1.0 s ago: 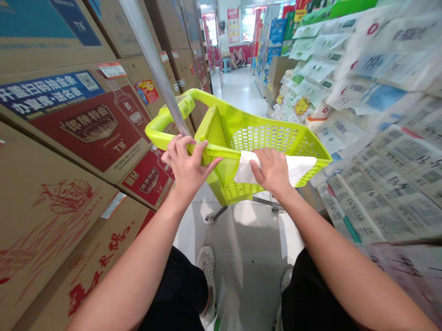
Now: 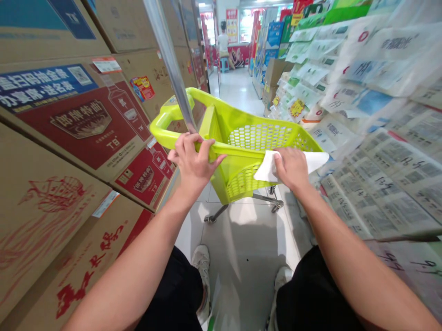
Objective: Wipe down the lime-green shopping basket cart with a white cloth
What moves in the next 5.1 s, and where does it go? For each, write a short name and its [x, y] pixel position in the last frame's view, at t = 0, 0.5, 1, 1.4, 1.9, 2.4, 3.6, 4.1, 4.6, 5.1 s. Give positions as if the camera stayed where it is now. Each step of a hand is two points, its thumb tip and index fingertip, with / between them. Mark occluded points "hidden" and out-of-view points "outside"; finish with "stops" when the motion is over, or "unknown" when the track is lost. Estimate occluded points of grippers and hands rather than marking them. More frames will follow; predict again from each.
white cloth: [287, 165] [257, 162] [287, 162] [254, 161] [270, 163] [286, 163] [268, 166] [279, 171] [290, 176] [256, 167]
left hand: [226, 155]/[211, 144] [220, 155]/[207, 144] [213, 156]/[209, 141] [217, 155]/[216, 144] [216, 155]/[218, 143] [213, 155]/[213, 138] [219, 161]/[213, 147] [218, 157]/[213, 144] stops
right hand: [274, 156]/[272, 152] [229, 171]/[235, 146] [270, 158]/[274, 151] [236, 173]/[244, 145] [244, 168]/[255, 146] [263, 163]/[268, 149] [248, 160]/[248, 151] [258, 161]/[271, 163] [271, 166]/[282, 169] [233, 155]/[246, 159]

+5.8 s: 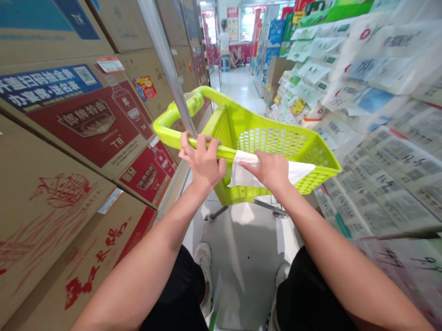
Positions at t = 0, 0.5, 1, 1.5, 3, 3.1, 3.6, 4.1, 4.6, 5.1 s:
lime-green shopping cart: [247, 147] [243, 146] [249, 147] [248, 145] [251, 148] [250, 148] [249, 146] [251, 145] [253, 148] [257, 144]
white cloth: [266, 171] [276, 173] [272, 172] [276, 170] [296, 177] [298, 177] [287, 171] [268, 168] [300, 173] [273, 165]
left hand: [223, 156]/[220, 144] [210, 149]/[213, 142] [226, 153]/[222, 143] [219, 147]/[221, 140] [219, 150]/[222, 141] [219, 151]/[221, 142] [234, 149]/[222, 138] [231, 152]/[222, 140] [244, 152]/[229, 140] [239, 151]/[230, 141]
right hand: [240, 162]/[256, 161] [253, 167]/[270, 166] [243, 164]/[260, 162] [251, 165]/[262, 160] [275, 168]/[283, 167] [278, 169]/[287, 169] [262, 161]/[268, 157] [253, 155]/[259, 159] [279, 154]/[287, 161] [259, 151]/[265, 154]

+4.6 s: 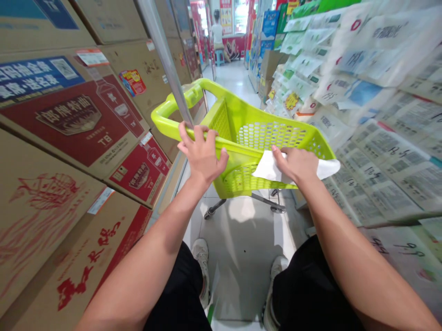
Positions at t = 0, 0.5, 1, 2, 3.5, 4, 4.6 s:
lime-green shopping cart: [244, 143] [248, 139] [243, 143] [240, 142] [240, 137] [237, 136] [236, 135]
white cloth: [291, 167] [264, 160] [288, 164] [289, 163] [260, 160] [263, 156] [299, 143]
left hand: [234, 147]/[219, 135] [229, 145]/[221, 136] [232, 146]/[219, 135] [229, 145]/[216, 134] [221, 158]/[215, 135] [181, 140]/[168, 119] [246, 159]/[234, 142]
right hand: [271, 148]/[280, 155] [250, 146]/[257, 148] [270, 143]/[277, 152] [273, 145]/[279, 155] [240, 152]/[240, 145] [252, 142]/[247, 136] [312, 124]/[299, 119]

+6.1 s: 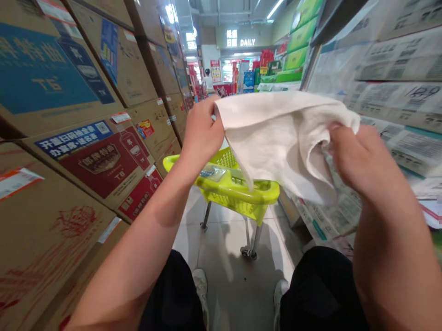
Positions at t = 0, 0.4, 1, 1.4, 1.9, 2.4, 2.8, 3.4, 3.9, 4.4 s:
lime-green shopping cart: [231, 187] [231, 187] [235, 169] [232, 174] [226, 177] [223, 172] [223, 174] [219, 175] [229, 175] [222, 175]
white cloth: [283, 140] [283, 162] [239, 191] [248, 181] [255, 173] [256, 165] [254, 171] [245, 170] [259, 173] [258, 175]
right hand: [329, 127]/[331, 148] [331, 168]/[301, 157] [231, 181]/[252, 190] [251, 166]/[262, 177] [258, 157]/[266, 164] [262, 161]/[264, 163] [243, 150]/[252, 159] [216, 161]/[225, 166] [240, 157]/[248, 163] [247, 157]/[254, 160]

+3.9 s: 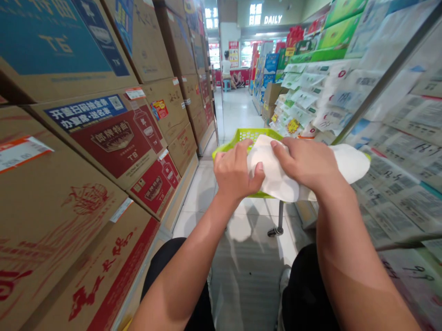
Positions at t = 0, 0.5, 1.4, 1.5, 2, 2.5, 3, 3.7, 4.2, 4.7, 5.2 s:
lime-green shopping cart: [261, 165] [253, 165] [251, 166] [252, 166] [261, 164] [258, 161] [248, 165] [257, 166] [257, 175] [268, 170] [273, 168]
white cloth: [294, 167] [291, 170] [289, 173] [292, 174] [293, 164] [307, 152] [284, 175] [329, 173] [341, 179] [304, 188] [274, 186]
left hand: [263, 163]/[253, 145] [250, 167]/[244, 152] [256, 179]/[247, 162] [259, 181]/[252, 163] [253, 166]/[250, 153] [295, 167]/[280, 152] [227, 170]/[228, 156] [256, 172]/[257, 169] [241, 171]/[231, 171] [242, 188]/[235, 183] [225, 195]/[223, 188]
right hand: [273, 144]/[278, 153] [282, 146]/[286, 151] [266, 150]/[277, 158] [268, 150]/[279, 159] [288, 145]/[287, 152] [271, 159]/[268, 158] [273, 163]/[279, 175] [276, 158]/[280, 164] [292, 166]/[303, 174] [251, 178]/[262, 184] [275, 172]/[278, 173]

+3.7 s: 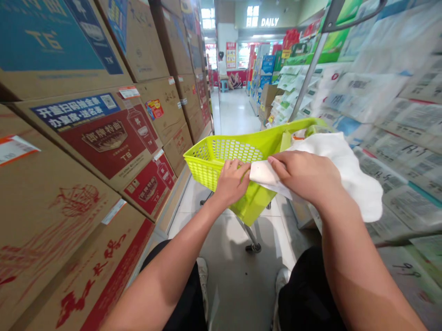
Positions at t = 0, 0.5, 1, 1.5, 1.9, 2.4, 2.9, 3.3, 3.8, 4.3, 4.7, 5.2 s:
lime-green shopping cart: [252, 165] [252, 175] [264, 170] [269, 168] [269, 165] [265, 162] stops
white cloth: [321, 173] [333, 179] [298, 187] [269, 186] [278, 180] [274, 180] [260, 186] [259, 184] [277, 179] [278, 177] [288, 174] [288, 174]
left hand: [251, 172]/[252, 168] [236, 171]/[226, 170] [237, 187]/[231, 183] [221, 195]/[218, 187] [228, 197]/[223, 191] [222, 196]/[223, 189] [220, 195]/[220, 187] [224, 194]/[220, 189] [222, 193]/[219, 189] stops
right hand: [271, 158]/[274, 164] [286, 166]/[297, 174] [246, 177]/[257, 184] [269, 172]/[273, 172] [257, 170]/[267, 174] [260, 167]/[268, 174] [246, 174]/[255, 180] [242, 181]/[250, 181] [256, 172]/[261, 175] [259, 171]/[260, 175] [268, 166]/[270, 172] [267, 164]/[270, 170]

